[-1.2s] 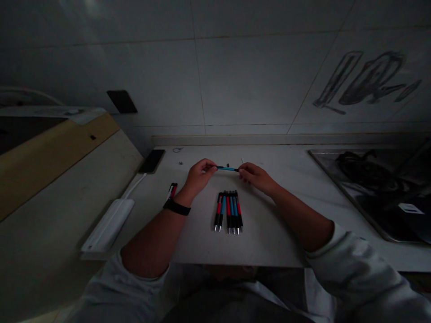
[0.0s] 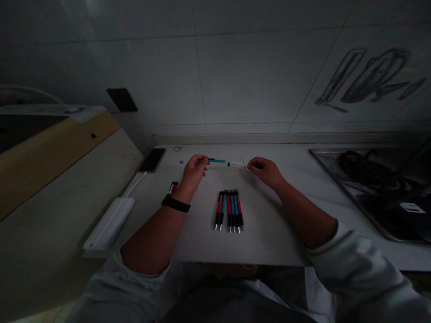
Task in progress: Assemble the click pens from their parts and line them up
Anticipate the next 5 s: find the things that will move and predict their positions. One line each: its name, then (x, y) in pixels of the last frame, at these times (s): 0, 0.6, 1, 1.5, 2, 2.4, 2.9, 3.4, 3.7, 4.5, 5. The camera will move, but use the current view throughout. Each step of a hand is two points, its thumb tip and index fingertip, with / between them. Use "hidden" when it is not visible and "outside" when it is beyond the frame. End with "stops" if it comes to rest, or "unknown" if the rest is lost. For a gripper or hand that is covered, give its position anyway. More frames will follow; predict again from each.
blue pen barrel: (215, 161) (219, 174) (217, 174) (195, 164) (179, 192) (177, 192) stops
black pen grip section: (255, 165) (254, 169) (254, 169) (253, 170) (252, 171) (252, 168) (244, 175) (237, 177) (235, 173) (227, 172) (223, 166)
white ink refill: (239, 164) (238, 169) (238, 168) (238, 168) (236, 169) (237, 163) (239, 159) (242, 160) (248, 160) (249, 159) (248, 163)
left hand: (207, 160)/(207, 160) (218, 171)/(221, 169) (217, 172)/(220, 168) (195, 157)/(196, 153) (186, 185)/(185, 183) (181, 186)/(180, 184) (177, 186)/(177, 184) (228, 174)/(225, 171) (235, 180)/(233, 174) (233, 175)/(229, 172) (230, 169)/(224, 167)
right hand: (249, 167)/(249, 168) (249, 171)/(248, 172) (248, 171)/(247, 172) (248, 171)/(246, 172) (247, 172)/(246, 172) (245, 170)/(245, 171) (241, 169)/(243, 171) (238, 170)/(240, 172) (241, 167)/(243, 169) (242, 165)/(244, 167) (254, 161)/(252, 161)

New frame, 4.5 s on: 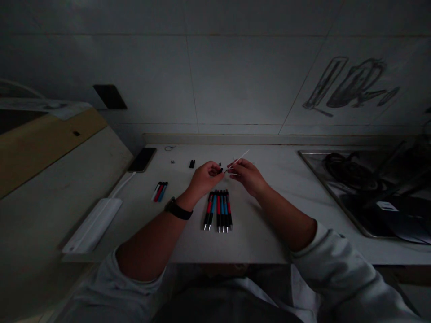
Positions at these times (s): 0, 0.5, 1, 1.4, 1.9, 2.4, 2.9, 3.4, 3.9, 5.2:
black pen grip section: (218, 172) (213, 167) (214, 167) (214, 167) (213, 166) (211, 163) (205, 160) (204, 158) (200, 157) (205, 159)
left hand: (223, 175)/(219, 172) (220, 170)/(214, 168) (220, 170)/(215, 167) (221, 170)/(215, 168) (220, 169)/(214, 167) (218, 166)/(213, 163) (212, 160)/(206, 159) (210, 159)/(205, 158) (207, 157)/(202, 157) (212, 162)/(206, 160)
right hand: (232, 165)/(234, 168) (245, 162)/(244, 162) (242, 167)/(241, 167) (241, 167)/(240, 167) (241, 162)/(239, 162) (218, 161)/(220, 162) (225, 161)/(225, 163) (224, 162)/(225, 163) (214, 179)/(210, 174) (260, 164)/(259, 163)

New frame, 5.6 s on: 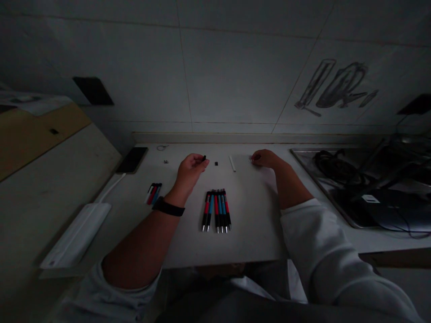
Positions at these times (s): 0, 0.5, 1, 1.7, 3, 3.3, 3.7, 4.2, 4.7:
black pen grip section: (202, 159) (203, 160) (203, 161) (207, 162) (210, 172) (219, 165) stops
left hand: (209, 162)/(203, 160) (210, 162)/(204, 160) (210, 163)/(205, 161) (212, 165)/(208, 163) (216, 174)/(217, 169) (213, 168)/(213, 163) (211, 166)/(211, 166) stops
right hand: (254, 163)/(252, 161) (255, 164)/(251, 160) (257, 164)/(252, 160) (259, 163)/(254, 160) (219, 171)/(220, 175) (225, 163)/(226, 169) (223, 166)/(224, 168) stops

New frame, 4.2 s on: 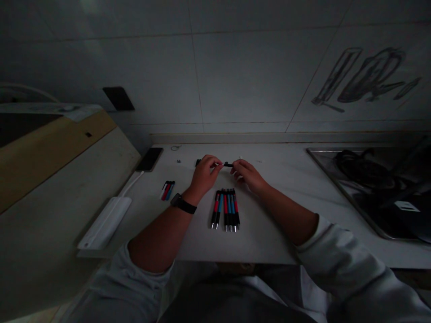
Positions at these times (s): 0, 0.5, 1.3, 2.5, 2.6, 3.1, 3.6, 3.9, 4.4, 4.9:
black pen grip section: (228, 165) (227, 166) (227, 169) (225, 173) (225, 173) (224, 171) (224, 175) (205, 159) (203, 161) (201, 162)
left hand: (221, 166)/(221, 166) (221, 166)/(221, 167) (178, 151)/(181, 152) (179, 161)/(183, 162) (178, 160)/(183, 161) (215, 172)/(226, 164) (222, 181)/(231, 171) (204, 168)/(207, 157) unknown
right hand: (232, 165)/(233, 168) (231, 167)/(232, 169) (231, 171)/(229, 168) (230, 174)/(226, 172) (230, 174)/(226, 172) (227, 173)/(227, 172) (227, 173)/(227, 174) (231, 168)/(230, 171) (229, 172)/(228, 175) (229, 173)/(227, 176)

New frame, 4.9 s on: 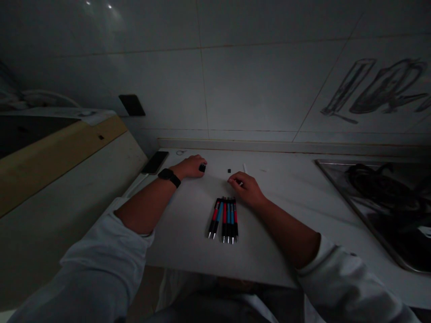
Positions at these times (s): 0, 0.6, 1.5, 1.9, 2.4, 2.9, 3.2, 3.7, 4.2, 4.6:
red pen barrel: (235, 213) (235, 213) (229, 191) (227, 182) (227, 173) stops
black pen grip section: (236, 230) (236, 230) hidden hidden (241, 174) (240, 174) (239, 174) (237, 176) stops
left hand: (201, 174)/(207, 166) (216, 170)/(223, 165) (224, 182)/(229, 179) (225, 183)/(227, 183) (219, 174)/(220, 172) stops
right hand: (230, 181)/(229, 183) (236, 200)/(233, 193) (239, 197)/(237, 186) (235, 187)/(234, 174) (244, 172)/(242, 180) (241, 176)/(241, 173) (241, 177)/(243, 173) (241, 176)/(242, 180) (239, 179)/(240, 178) (240, 179)/(241, 179)

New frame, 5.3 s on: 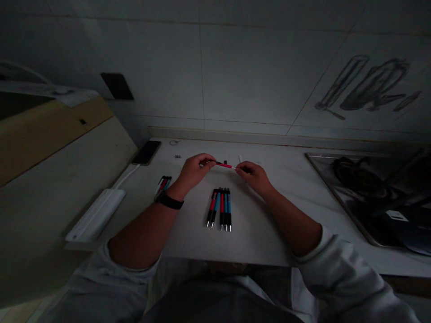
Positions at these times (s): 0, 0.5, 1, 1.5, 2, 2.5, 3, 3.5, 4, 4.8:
red pen barrel: (223, 164) (211, 167) (207, 164) (175, 187) (172, 187) stops
black pen grip section: (246, 170) (246, 171) (246, 171) (245, 172) (245, 170) (237, 174) (229, 172) (224, 168) (224, 169) (219, 161)
white ink refill: (234, 168) (229, 171) (230, 169) (230, 170) (231, 165) (239, 158) (242, 162) (243, 162) (240, 164) (244, 162)
left hand: (214, 163)/(214, 161) (208, 163)/(209, 163) (205, 161)/(205, 157) (181, 177)/(180, 177) (176, 180)/(176, 179) (181, 174)/(181, 173) (226, 181)/(227, 174) (223, 174)/(222, 171) (225, 173)/(222, 170) (220, 167)/(216, 165)
right hand: (236, 170)/(237, 171) (240, 172)/(238, 172) (240, 172)/(238, 172) (239, 172)/(237, 173) (238, 170)/(237, 171) (236, 165)/(238, 169) (234, 167)/(237, 170) (238, 165)/(239, 167) (235, 167)/(236, 168) (246, 163)/(245, 161)

